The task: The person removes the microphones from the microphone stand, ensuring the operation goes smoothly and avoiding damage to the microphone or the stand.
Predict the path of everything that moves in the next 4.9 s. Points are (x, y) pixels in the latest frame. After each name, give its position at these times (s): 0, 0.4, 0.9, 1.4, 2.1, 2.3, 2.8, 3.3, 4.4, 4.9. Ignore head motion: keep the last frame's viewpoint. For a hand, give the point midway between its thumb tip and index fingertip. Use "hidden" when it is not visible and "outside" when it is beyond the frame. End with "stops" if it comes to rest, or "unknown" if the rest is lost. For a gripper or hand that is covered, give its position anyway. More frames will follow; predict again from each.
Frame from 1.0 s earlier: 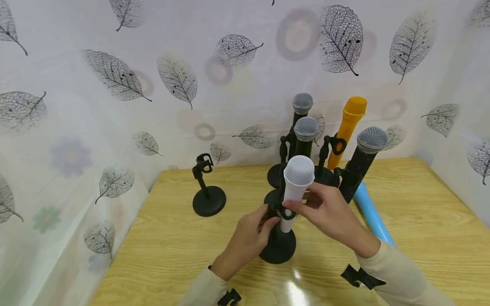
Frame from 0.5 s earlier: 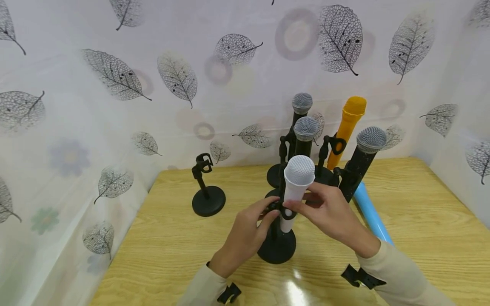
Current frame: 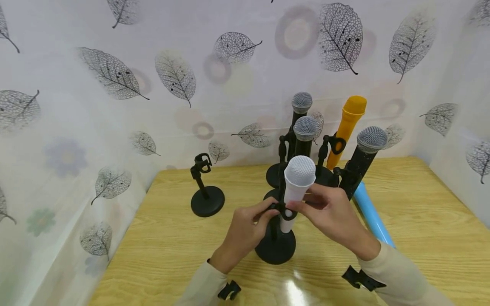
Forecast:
white microphone: (294, 194) (295, 193) (295, 192) (296, 191) (297, 189) (298, 187) (300, 184) (302, 180) (310, 173) (312, 170)
right hand: (291, 199) (291, 200) (292, 198) (293, 197) (293, 194) (295, 193) (296, 191) (298, 188) (305, 181) (308, 178)

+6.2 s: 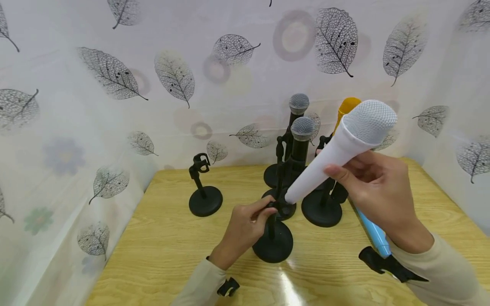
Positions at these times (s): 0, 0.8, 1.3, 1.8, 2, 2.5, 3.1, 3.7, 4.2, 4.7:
white microphone: (336, 153) (367, 149) (380, 149) (394, 150) (396, 152) (399, 156) (402, 169) (396, 186) (389, 202) (384, 209)
black microphone stand with ring clip: (272, 230) (261, 228) (249, 227) (234, 225) (228, 225) (214, 224) (202, 224) (194, 223) stops
left hand: (277, 208) (263, 208) (251, 208) (233, 207) (226, 207) (209, 206) (193, 204) (184, 203) (179, 201) (178, 202)
right hand: (329, 159) (359, 155) (378, 152) (393, 148) (397, 149) (403, 151) (406, 160) (395, 174) (386, 187) (380, 196)

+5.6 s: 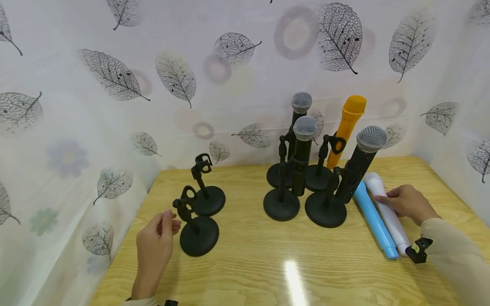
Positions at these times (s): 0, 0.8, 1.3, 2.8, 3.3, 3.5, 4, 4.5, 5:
black microphone with silver mesh head: (301, 157) (301, 157) (301, 157) (301, 157) (301, 157) (301, 157) (294, 171) (292, 177) (290, 183)
black microphone stand with slotted clip: (282, 187) (282, 187) (282, 187) (282, 188) (279, 192) (278, 195) (276, 203) (274, 210) (272, 216)
left hand: (173, 214) (239, 227) (269, 198) (290, 164) (288, 168) (287, 172) (284, 179) (282, 185) (280, 190)
right hand: (383, 198) (390, 195) (391, 197) (333, 215) (327, 210) (323, 206) (311, 193) (299, 179) (289, 178)

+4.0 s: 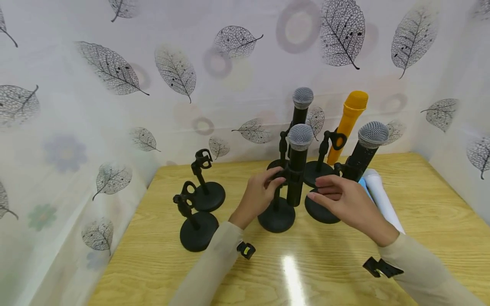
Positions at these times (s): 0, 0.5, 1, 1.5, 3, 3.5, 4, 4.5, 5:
black microphone with silver mesh head: (296, 167) (295, 173) (293, 179) (291, 182) stops
black microphone stand with slotted clip: (276, 199) (275, 206) (273, 212) (271, 215) (269, 221) stops
left hand: (285, 175) (283, 181) (281, 186) (279, 191) (277, 196) stops
right hand: (312, 189) (300, 176) (291, 174) (289, 181) stops

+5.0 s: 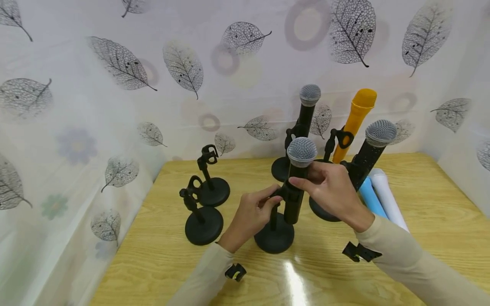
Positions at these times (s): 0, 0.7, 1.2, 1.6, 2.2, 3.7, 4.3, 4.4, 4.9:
black microphone with silver mesh head: (296, 181) (296, 178) (297, 175) (297, 173) (299, 169) (300, 162) (303, 158) stops
right hand: (294, 181) (297, 178) (302, 177) (300, 174) (301, 170) (303, 162) (307, 159) (303, 156) (301, 150)

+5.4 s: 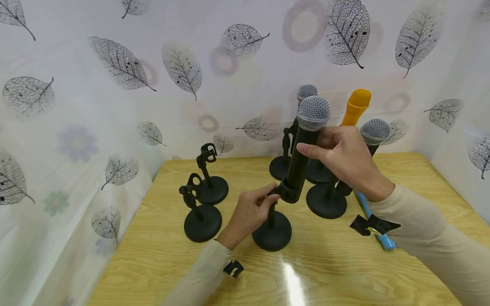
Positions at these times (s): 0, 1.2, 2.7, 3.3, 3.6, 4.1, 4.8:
black microphone with silver mesh head: (302, 150) (368, 86) (440, 126) (440, 143) (433, 160) (421, 179) (408, 198)
black microphone stand with slotted clip: (271, 217) (271, 215) (258, 189) (256, 183) (254, 179) (253, 177) (250, 174)
left hand: (280, 191) (278, 190) (261, 165) (258, 157) (255, 153) (253, 151) (249, 147)
right hand: (299, 146) (362, 83) (450, 110) (451, 126) (435, 138) (425, 159) (407, 178)

